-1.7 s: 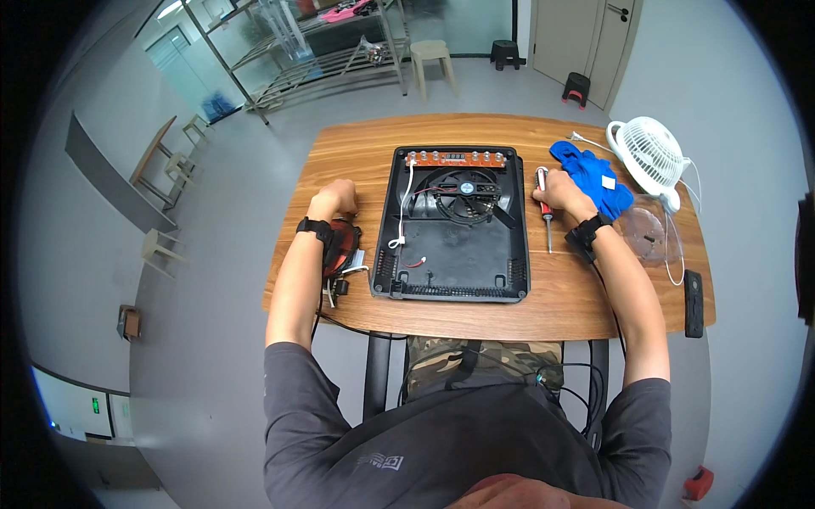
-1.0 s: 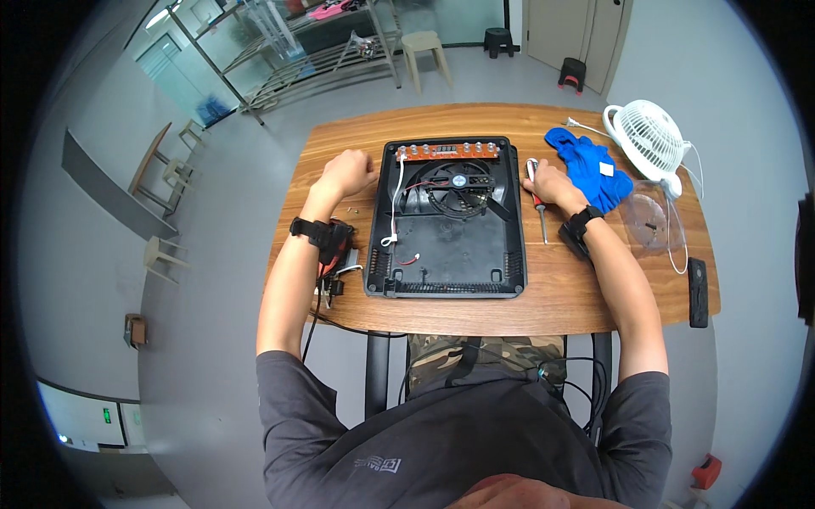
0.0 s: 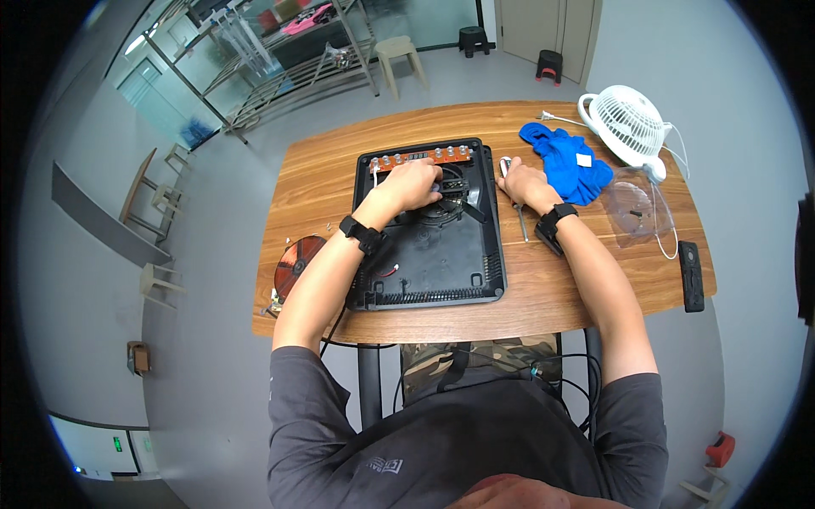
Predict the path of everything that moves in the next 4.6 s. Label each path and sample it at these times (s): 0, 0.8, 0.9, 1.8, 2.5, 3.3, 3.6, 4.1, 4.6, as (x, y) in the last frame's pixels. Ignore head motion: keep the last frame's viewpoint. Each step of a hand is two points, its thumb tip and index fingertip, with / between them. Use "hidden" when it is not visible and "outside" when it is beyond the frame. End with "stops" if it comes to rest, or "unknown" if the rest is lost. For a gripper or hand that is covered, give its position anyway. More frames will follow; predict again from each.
black cooling fan with bracket: (447, 188) (447, 189) (447, 188) (399, 148) (300, 161) (327, 205) stops
left hand: (437, 197)/(436, 180) (435, 189)/(435, 174) (435, 188)/(435, 173) (397, 157)/(392, 139) (304, 161)/(305, 145) (326, 208)/(327, 193) (324, 210)/(326, 196) (358, 158)/(358, 150) (433, 168)/(437, 154)

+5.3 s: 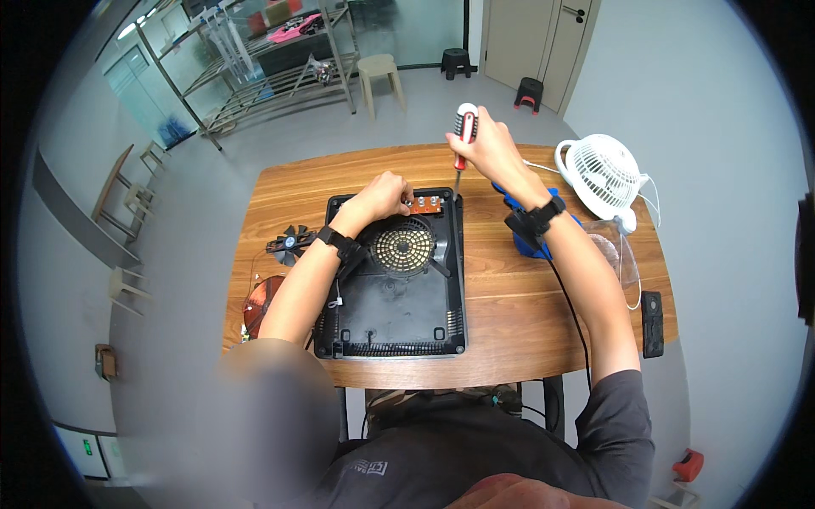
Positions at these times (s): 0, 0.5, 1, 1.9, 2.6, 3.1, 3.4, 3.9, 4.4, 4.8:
red and white screwdriver: (462, 150) (438, 155) stops
left hand: (405, 212)/(408, 199) (405, 213)/(408, 200) (405, 213)/(409, 200) (443, 132)/(453, 113) (443, 138)/(447, 123) (446, 136)/(442, 122) (457, 138)/(439, 126) (444, 135)/(428, 123) (448, 136)/(428, 127) (441, 134)/(435, 120)
right hand: (449, 136)/(472, 125) (423, 146)/(445, 132) (423, 148)/(446, 134) (425, 155)/(441, 133) (426, 160)/(443, 138) (428, 160)/(442, 141) (432, 159)/(443, 144) (428, 163)/(435, 152) (422, 158)/(438, 148) (425, 161)/(432, 151)

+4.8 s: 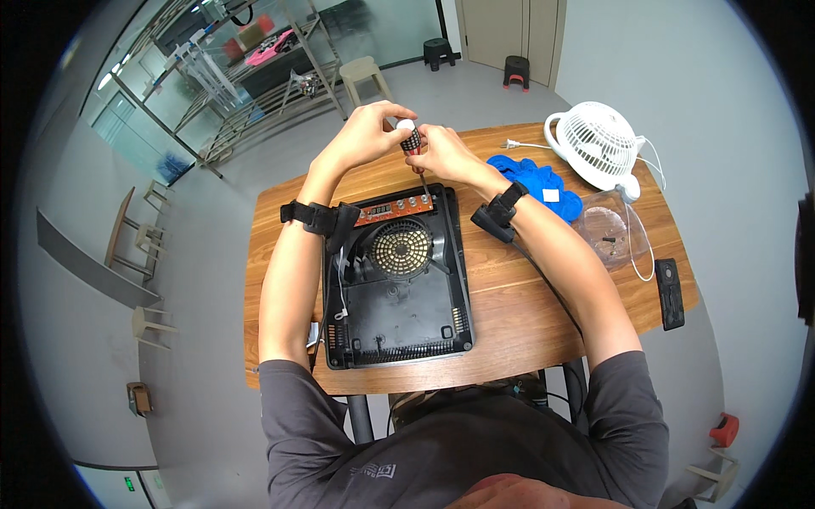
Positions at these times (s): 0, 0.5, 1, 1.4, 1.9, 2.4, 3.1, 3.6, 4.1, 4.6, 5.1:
red and white screwdriver: (415, 154) (413, 153) (414, 154) (416, 152) (418, 152) (416, 152) (419, 152) (420, 151) (418, 150) (416, 144) (399, 142)
left hand: (416, 132)/(409, 119) (416, 132)/(392, 125) (417, 133)/(405, 121) (417, 130)/(408, 115) (422, 128)/(401, 121) (419, 129)/(404, 121) (415, 128)/(404, 119) (422, 124)/(403, 115) (423, 125)/(390, 128) (409, 108)/(393, 116) (402, 191)/(399, 185)
right hand: (408, 161)/(413, 149) (407, 161)/(411, 146) (408, 160)/(414, 147) (409, 154)/(417, 140) (410, 152)/(419, 135) (410, 161)/(414, 147) (411, 160)/(419, 147) (413, 159)/(421, 146) (409, 160)/(419, 148) (404, 152)/(419, 142) (388, 151)/(406, 137)

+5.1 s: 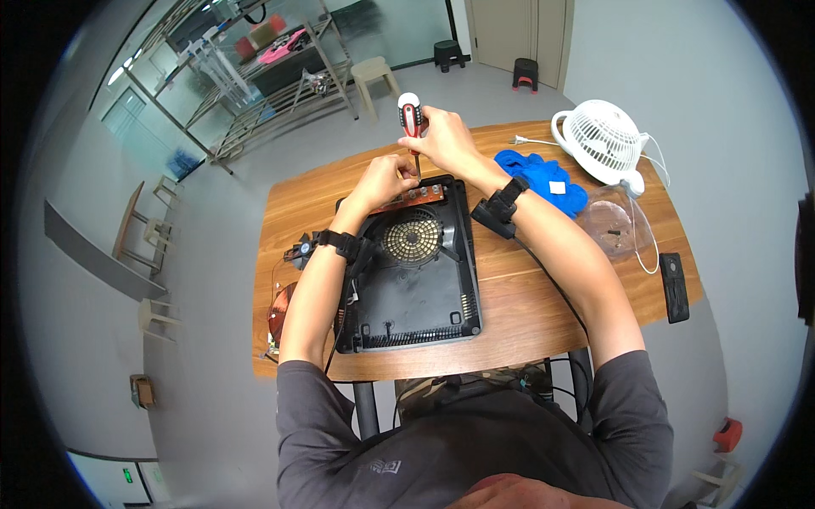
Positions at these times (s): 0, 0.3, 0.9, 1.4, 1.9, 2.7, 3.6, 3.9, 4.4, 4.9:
red and white screwdriver: (413, 134) (388, 143) (365, 162) (373, 162) (420, 133) (434, 154) stops
left hand: (413, 182)/(411, 177) (395, 193)/(391, 190) (319, 261)/(317, 259) (327, 271)/(323, 263) (337, 186)/(333, 180) (435, 134)/(439, 118) (436, 133)/(438, 118) (438, 135)/(433, 122) (439, 132)/(425, 121) (441, 135)/(433, 120)
right hand: (402, 142)/(419, 130) (378, 152)/(393, 138) (356, 173)/(371, 157) (363, 172)/(378, 158) (404, 137)/(426, 127) (423, 163)/(439, 152) (422, 161)/(439, 151) (422, 165)/(435, 151) (423, 160)/(434, 146) (429, 162)/(436, 152)

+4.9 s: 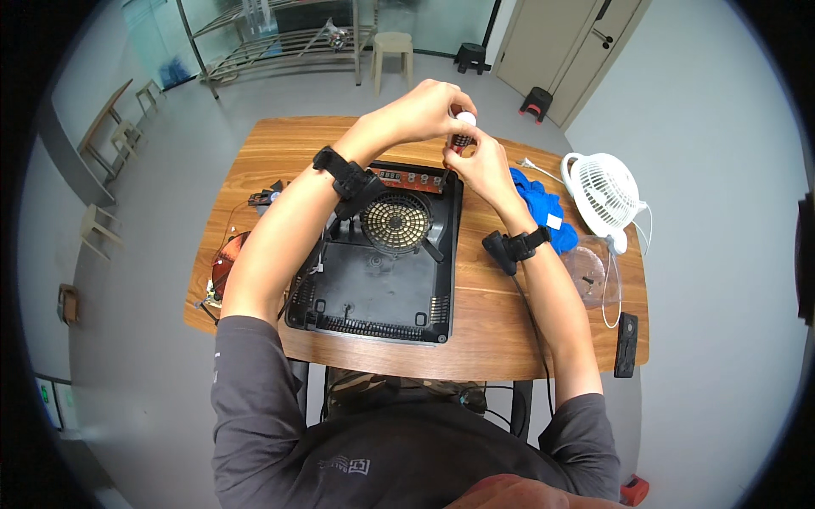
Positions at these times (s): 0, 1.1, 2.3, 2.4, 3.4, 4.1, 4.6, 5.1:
red and white screwdriver: (457, 145) (444, 150) (441, 154) (437, 154) (451, 151) (440, 153) (462, 154) (496, 156)
left hand: (474, 131)/(470, 113) (479, 128)/(465, 105) (481, 131)/(462, 112) (480, 128)/(467, 108) (471, 130)/(473, 113) (474, 136)/(466, 113) (469, 131)/(461, 114) (422, 182)/(429, 174)

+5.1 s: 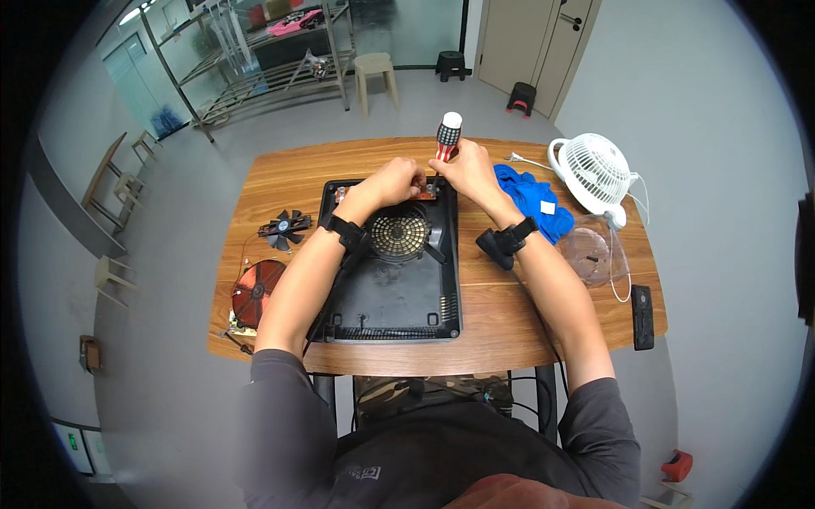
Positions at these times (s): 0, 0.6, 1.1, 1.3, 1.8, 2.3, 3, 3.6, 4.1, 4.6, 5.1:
red and white screwdriver: (444, 149) (414, 154) (457, 187) (462, 207) (463, 218) (468, 220) (459, 219) stops
orange control circuit board with white cable: (392, 193) (392, 193) (392, 193) (392, 193) (392, 193) (392, 193) (385, 192) (383, 192) (342, 167) (286, 184) (301, 190)
left hand: (415, 192)/(421, 183) (414, 198)/(411, 194) (298, 225)/(294, 223) (299, 246)/(296, 238) (302, 252)/(297, 242) (299, 251)/(294, 244) (344, 197)/(344, 177) (351, 202)/(356, 186) (304, 174)/(322, 151) (258, 200)/(266, 186) (272, 201)/(281, 191)
right hand: (433, 163)/(445, 158) (428, 155)/(443, 152) (471, 184)/(489, 185) (475, 205)/(494, 199) (473, 218)/(494, 210) (469, 220)/(491, 212) (430, 195)/(446, 183) (412, 202)/(422, 188) (376, 184)/(383, 159) (425, 175)/(436, 158) (457, 195)/(478, 188)

